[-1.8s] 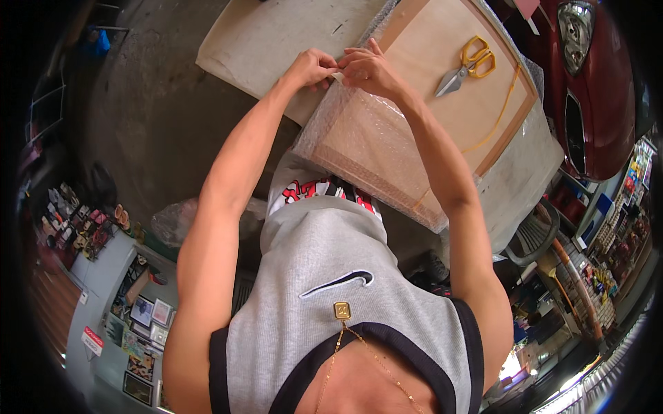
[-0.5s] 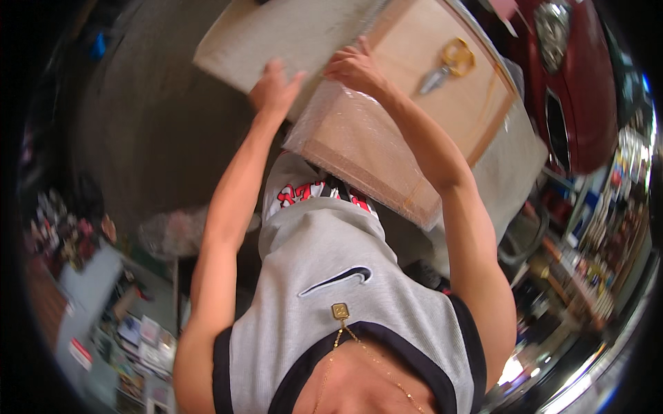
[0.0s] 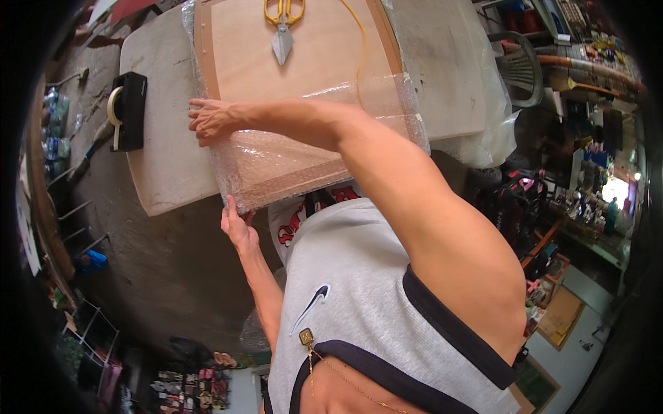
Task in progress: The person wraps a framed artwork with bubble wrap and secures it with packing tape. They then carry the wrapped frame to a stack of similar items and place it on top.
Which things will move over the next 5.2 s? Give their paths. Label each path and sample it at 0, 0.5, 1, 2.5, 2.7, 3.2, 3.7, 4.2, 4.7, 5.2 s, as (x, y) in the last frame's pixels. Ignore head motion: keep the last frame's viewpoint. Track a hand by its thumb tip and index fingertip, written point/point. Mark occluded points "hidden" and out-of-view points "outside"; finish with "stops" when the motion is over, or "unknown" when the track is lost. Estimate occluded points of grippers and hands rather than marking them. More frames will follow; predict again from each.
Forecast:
bubble wrap sheet: (316, 160) (298, 142) (311, 139) (299, 174) (289, 180) (304, 182) (312, 174) (311, 177) (308, 175) (328, 146)
yellow-handled scissors: (283, 23) (288, 25) (292, 23) (286, 42) stops
piece of clear tape: hidden hidden hidden hidden (129, 130) (152, 147) (253, 190) (245, 191) (250, 190) hidden
left hand: (227, 197)/(234, 197) (212, 195)/(218, 194) (201, 195)/(210, 195) (263, 194)/(253, 197) (263, 192)/(258, 198) (257, 194)/(257, 200) (254, 193)/(254, 194) (242, 191)/(242, 195) (249, 182)/(257, 179) (249, 186)/(263, 184)
right hand: (209, 143)/(212, 137) (379, 59)/(380, 58) (390, 72)/(381, 80) (125, 135)/(134, 134) (124, 122)/(129, 123) (153, 153)/(158, 145) (256, 188)/(252, 187) (250, 188)/(247, 185) (254, 191)/(229, 194) (249, 186)/(235, 174)

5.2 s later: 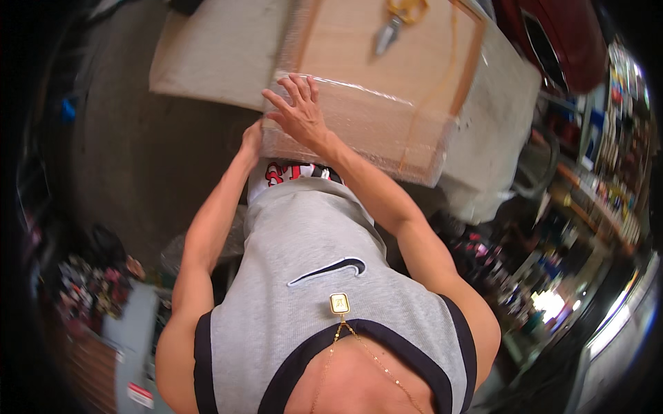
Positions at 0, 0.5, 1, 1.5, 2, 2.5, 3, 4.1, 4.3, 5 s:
wooden picture frame: (373, 67) (371, 72) (367, 68) (361, 61) (363, 56) (363, 54) (366, 58) (389, 56) (375, 58) (380, 56)
bubble wrap sheet: (363, 124) (350, 120) (341, 116) (346, 120) (347, 118) (346, 120) (344, 127) (373, 130) (361, 134) (363, 135)
yellow-handled scissors: (397, 21) (378, 25) (375, 17) (383, 13) (383, 13) (383, 13) (383, 15) (400, 13) (380, 15) (397, 13)
left hand: (264, 115)/(276, 120) (248, 104)/(244, 120) (228, 102)/(225, 107) (294, 147)/(290, 121) (328, 121)/(322, 87) (333, 109)/(344, 83) outside outside outside outside
right hand: (271, 116)/(267, 96) (430, 159)/(426, 164) (420, 160)/(413, 163) (419, 158)/(416, 161) (423, 153)/(420, 151) (422, 156)/(421, 156) (315, 157)/(307, 151) (328, 159)/(314, 161) (329, 159)/(316, 159) (347, 161)/(335, 162)

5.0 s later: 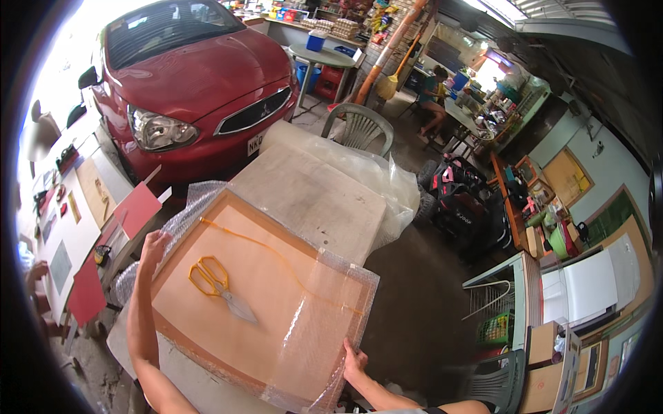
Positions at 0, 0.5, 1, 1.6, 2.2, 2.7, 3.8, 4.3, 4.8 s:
wooden picture frame: (259, 300) (255, 271) (275, 301) (257, 322) (254, 319) (255, 309) stops
bubble wrap sheet: (323, 331) (334, 284) (314, 241) (224, 258) (195, 269) (202, 259) (200, 267) stops
yellow-handled scissors: (223, 292) (217, 276) (285, 334) (291, 336) (280, 318) (278, 312) stops
left hand: (165, 233)/(168, 241) (123, 238)/(126, 240) (233, 409)/(248, 411) (330, 402)/(340, 395) (330, 348)/(332, 349) (303, 368)/(300, 376) (279, 413)/outside (297, 408)/(298, 410) (306, 413)/(289, 404)
right hand: (345, 340)/(346, 345) (360, 284)/(356, 287) (325, 224)/(327, 226) (218, 230)/(226, 226) (183, 263)/(181, 242) (266, 358)/(244, 344) (302, 393)/(286, 401) (300, 398)/(277, 401) (296, 407)/(288, 405)

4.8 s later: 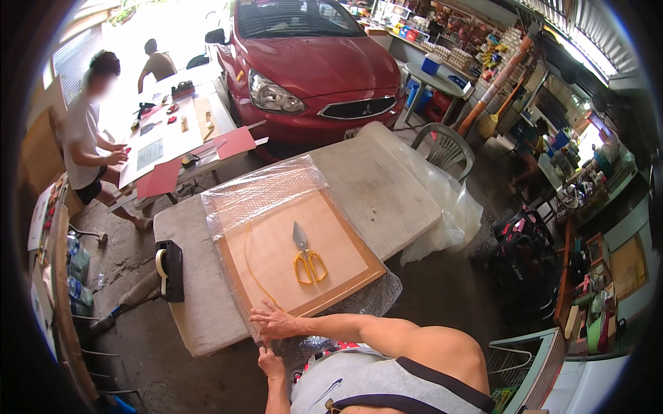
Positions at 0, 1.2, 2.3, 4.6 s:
bubble wrap sheet: (264, 194) (311, 339) (307, 345) (301, 309)
left hand: (272, 356)/(264, 338) (291, 362)/(292, 367) (281, 361)/(289, 366) (243, 305)/(243, 308)
right hand: (268, 342)/(263, 336) (273, 335)/(264, 328) (275, 333)/(263, 328) (247, 304)/(246, 301)

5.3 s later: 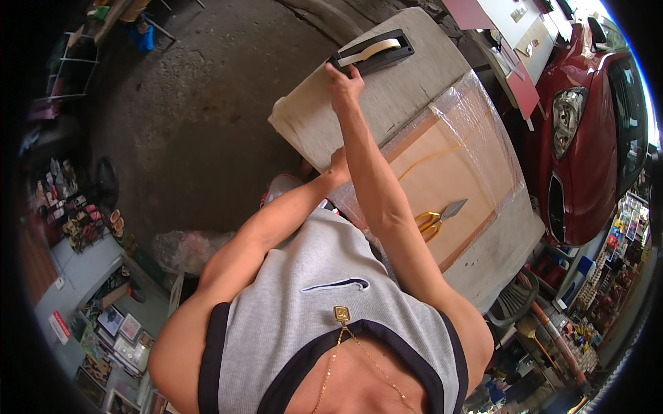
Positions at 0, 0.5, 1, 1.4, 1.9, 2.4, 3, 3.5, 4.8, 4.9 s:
bubble wrap sheet: (357, 212) (357, 211) (355, 209) (375, 216) stops
piece of clear tape: hidden hidden (349, 78) (367, 138) (362, 156) (359, 157) (357, 156) hidden hidden hidden
piece of clear tape: hidden hidden hidden hidden hidden hidden hidden hidden (336, 79) (346, 96)
left hand: (365, 162)/(358, 157) (367, 165)/(359, 164) (364, 163)/(357, 162) (363, 161)/(358, 158) (361, 155)/(358, 154) (358, 158)/(355, 154) (353, 152)/(345, 154) (341, 187)/(335, 187) stops
right hand: (331, 63)/(342, 62) (355, 78)/(356, 77) (338, 86)/(339, 89) (367, 145)/(366, 141) (364, 166)/(361, 159) (363, 161)/(362, 155) (362, 161)/(361, 154) (363, 165)/(361, 157) (338, 75)/(338, 81) (341, 91)/(345, 93)

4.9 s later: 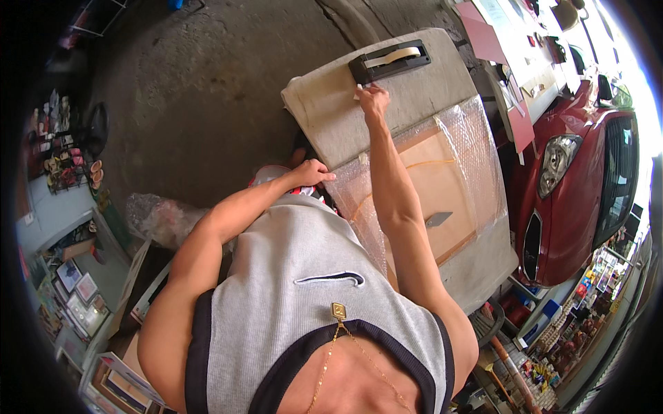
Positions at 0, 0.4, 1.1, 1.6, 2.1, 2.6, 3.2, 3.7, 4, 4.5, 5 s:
bubble wrap sheet: (360, 212) (361, 218) (359, 216) (359, 216) (359, 216) (359, 216) (359, 216) (358, 233) (355, 229) (357, 224) (359, 229)
piece of clear tape: (358, 91) (336, 165) (335, 158) (332, 161) hidden hidden hidden hidden hidden hidden hidden
piece of clear tape: hidden hidden hidden hidden hidden (378, 67) (360, 105) (417, 299) (407, 292) (403, 282) (369, 298)
left hand: (335, 177)/(326, 179) (331, 177)/(324, 172) (335, 158)/(329, 157) (334, 165)/(322, 167) (328, 181)/(326, 179) (314, 164)/(307, 159) (318, 158)/(312, 155) (380, 247)/(385, 239) (374, 277)/(399, 283) (372, 269)/(390, 279) (380, 282)/(387, 281)
right hand: (356, 85)/(359, 89) (344, 171)/(343, 167) (338, 166)/(338, 154) (338, 167)/(337, 162) (333, 151)/(337, 149) (375, 65)/(371, 67) (359, 110)/(365, 109) (401, 283)/(419, 297) (394, 287)/(410, 295) (385, 282)/(405, 286) (356, 289)/(370, 296)

